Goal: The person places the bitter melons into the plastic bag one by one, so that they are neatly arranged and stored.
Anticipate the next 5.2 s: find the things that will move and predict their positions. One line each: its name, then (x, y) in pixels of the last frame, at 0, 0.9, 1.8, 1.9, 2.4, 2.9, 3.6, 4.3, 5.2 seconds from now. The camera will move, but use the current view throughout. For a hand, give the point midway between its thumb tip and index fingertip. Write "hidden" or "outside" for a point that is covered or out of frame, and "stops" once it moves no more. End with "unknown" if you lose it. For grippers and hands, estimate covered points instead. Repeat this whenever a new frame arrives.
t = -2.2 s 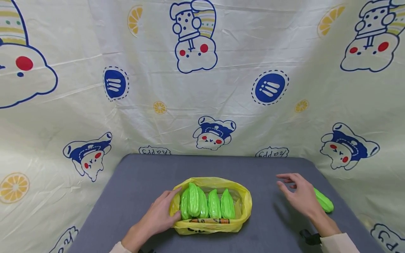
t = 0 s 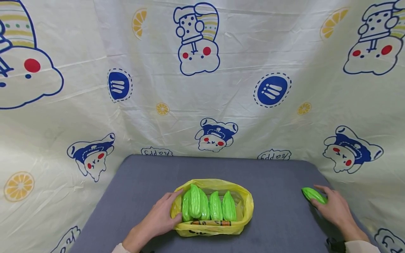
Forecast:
green bitter melon: (318, 198) (316, 197) (303, 191) (300, 191) (292, 192) (285, 192) (275, 191) (265, 191) (250, 188)
right hand: (320, 191) (318, 191) (304, 185) (302, 185) (293, 184) (286, 185) (277, 183) (266, 182) (253, 179)

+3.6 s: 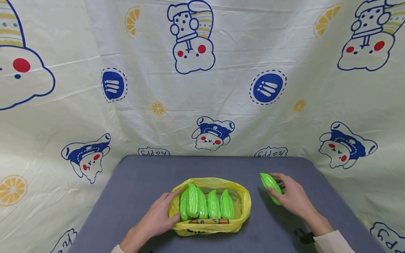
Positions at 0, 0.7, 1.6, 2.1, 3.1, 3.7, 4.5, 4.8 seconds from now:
green bitter melon: (271, 188) (262, 188) (248, 185) (241, 187) (227, 192) (221, 195) (213, 198) (211, 198)
right hand: (274, 181) (263, 179) (250, 177) (242, 178) (229, 184) (223, 187) (216, 188) (214, 188)

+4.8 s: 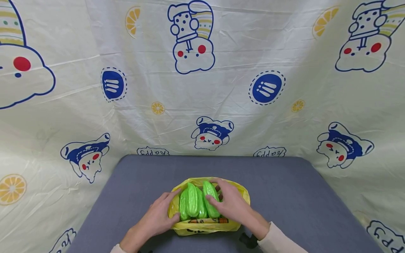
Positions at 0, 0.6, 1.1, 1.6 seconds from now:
right hand: (214, 187) (212, 187) (214, 187) (221, 185)

